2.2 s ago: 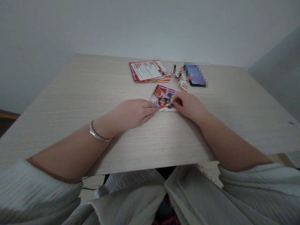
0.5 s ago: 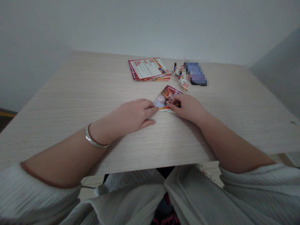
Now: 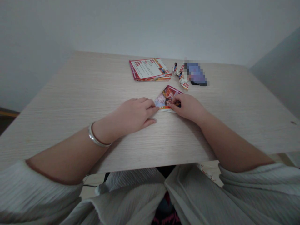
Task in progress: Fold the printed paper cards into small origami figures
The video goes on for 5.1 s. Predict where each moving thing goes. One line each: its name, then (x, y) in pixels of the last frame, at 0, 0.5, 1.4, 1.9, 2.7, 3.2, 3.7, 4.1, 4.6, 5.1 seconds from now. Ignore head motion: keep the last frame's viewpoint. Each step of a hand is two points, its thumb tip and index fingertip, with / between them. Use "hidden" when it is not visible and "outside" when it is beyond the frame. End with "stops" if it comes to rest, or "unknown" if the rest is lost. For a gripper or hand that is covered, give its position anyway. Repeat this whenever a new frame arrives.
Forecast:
right hand: (169, 104)/(173, 108) (169, 105)/(174, 109) (167, 112)/(167, 114) (166, 106)/(169, 109) (165, 102)/(169, 106) (165, 102)/(169, 105) (166, 102)/(170, 106) (165, 102)/(170, 106) (165, 102)/(169, 106) (171, 103)/(171, 104)

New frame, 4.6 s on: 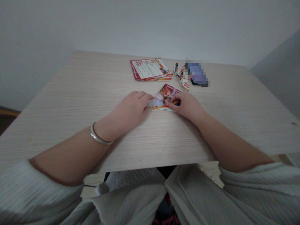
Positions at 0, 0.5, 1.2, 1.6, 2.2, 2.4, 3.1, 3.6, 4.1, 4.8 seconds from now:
colorful printed paper sheet with folds: (168, 98) (168, 98) (168, 97) (167, 98) (167, 95) (167, 95) (168, 94) (168, 91) stops
left hand: (148, 107)/(151, 104) (160, 118)/(159, 114) (161, 120)/(158, 112) (161, 120)/(160, 110) (159, 118)/(156, 112) (157, 115)/(152, 113) (151, 107)/(146, 108) (156, 114)/(157, 109) (151, 112)/(145, 113) (150, 109)/(144, 112)
right hand: (165, 103)/(170, 107) (172, 103)/(172, 105) (174, 101)/(172, 101) (175, 101)/(170, 102) (169, 105)/(162, 107) (170, 106)/(163, 107) (168, 107)/(164, 108) (170, 104)/(160, 106) (180, 104)/(174, 106) (189, 101)/(184, 102)

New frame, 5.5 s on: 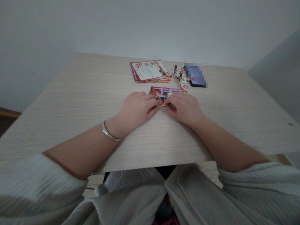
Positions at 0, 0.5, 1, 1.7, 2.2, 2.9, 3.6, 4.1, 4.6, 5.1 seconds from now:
colorful printed paper sheet with folds: (164, 96) (162, 97) (159, 96) (160, 97) (163, 95) (162, 97) (166, 96) (162, 100) (161, 99) (154, 100)
left hand: (157, 108)/(154, 107) (155, 106)/(153, 109) (151, 103)/(149, 107) (155, 108)/(153, 110) (154, 105)/(154, 104) (153, 105)/(153, 106) (143, 100)/(143, 102) (148, 103)/(154, 98) (156, 114)/(158, 112) (156, 120)/(162, 112)
right hand: (168, 105)/(166, 105) (171, 105)/(169, 105) (181, 98)/(179, 98) (163, 109)/(161, 112) (171, 105)/(167, 105) (168, 106)/(165, 107) (181, 101)/(179, 102) (176, 102)/(174, 104) (171, 102)/(166, 102) (167, 108)/(162, 104)

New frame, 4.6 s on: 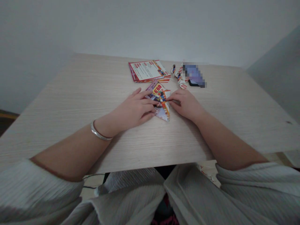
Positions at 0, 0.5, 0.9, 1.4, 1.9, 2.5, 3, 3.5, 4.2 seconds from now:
colorful printed paper sheet with folds: (159, 99) (152, 101) (151, 103) (152, 100) (151, 103) (148, 103) (148, 104) (150, 101) (149, 99)
left hand: (154, 114)/(157, 113) (154, 120)/(160, 112) (152, 121)/(157, 111) (151, 109)/(145, 109) (144, 98)/(141, 101) (141, 99)/(140, 100) (141, 100)/(139, 100) (147, 107)/(148, 107) (141, 108)/(145, 107)
right hand: (169, 102)/(165, 102) (165, 109)/(160, 104) (166, 110)/(163, 111) (169, 109)/(166, 111) (168, 110)/(162, 106) (162, 112)/(153, 110) (159, 112)/(153, 112) (164, 108)/(156, 108) (163, 108)/(157, 108)

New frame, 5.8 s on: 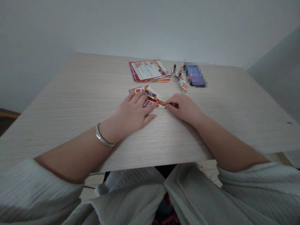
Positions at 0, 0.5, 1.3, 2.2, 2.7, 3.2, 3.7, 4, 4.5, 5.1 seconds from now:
left hand: (155, 116)/(156, 104) (156, 120)/(156, 105) (157, 120)/(161, 106) (158, 121)/(160, 106) (148, 103)/(150, 102) (142, 100)/(139, 102) (140, 99)/(139, 102) (141, 99)/(139, 102) (142, 99)/(144, 95) (153, 113)/(157, 102)
right hand: (166, 105)/(163, 107) (165, 105)/(165, 108) (165, 105)/(170, 110) (174, 104)/(176, 107) (169, 108)/(162, 109) (170, 109)/(160, 109) (170, 107)/(160, 108) (169, 107)/(162, 109) (168, 107)/(161, 109) (168, 106)/(160, 105)

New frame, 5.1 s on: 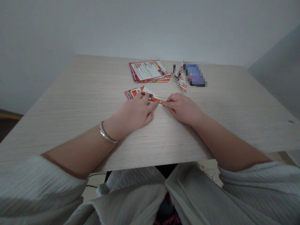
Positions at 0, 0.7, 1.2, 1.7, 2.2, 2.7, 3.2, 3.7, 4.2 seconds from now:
colorful printed paper sheet with folds: (147, 96) (146, 96) (146, 96) (146, 95) (149, 94) (149, 95) (150, 96) (150, 96) (158, 104)
left hand: (153, 112)/(157, 102) (154, 114)/(160, 103) (155, 115)/(160, 103) (155, 115)/(162, 104) (153, 113)/(161, 104) (142, 104)/(137, 107) (138, 98)/(131, 99) (149, 106)/(145, 106) (155, 106)/(152, 108)
right hand: (168, 105)/(160, 105) (171, 106)/(165, 108) (178, 106)/(171, 108) (172, 107)/(165, 108) (170, 109)/(164, 109) (171, 108)/(165, 110) (171, 108)/(166, 110) (166, 106)/(164, 107) (164, 108)/(162, 108)

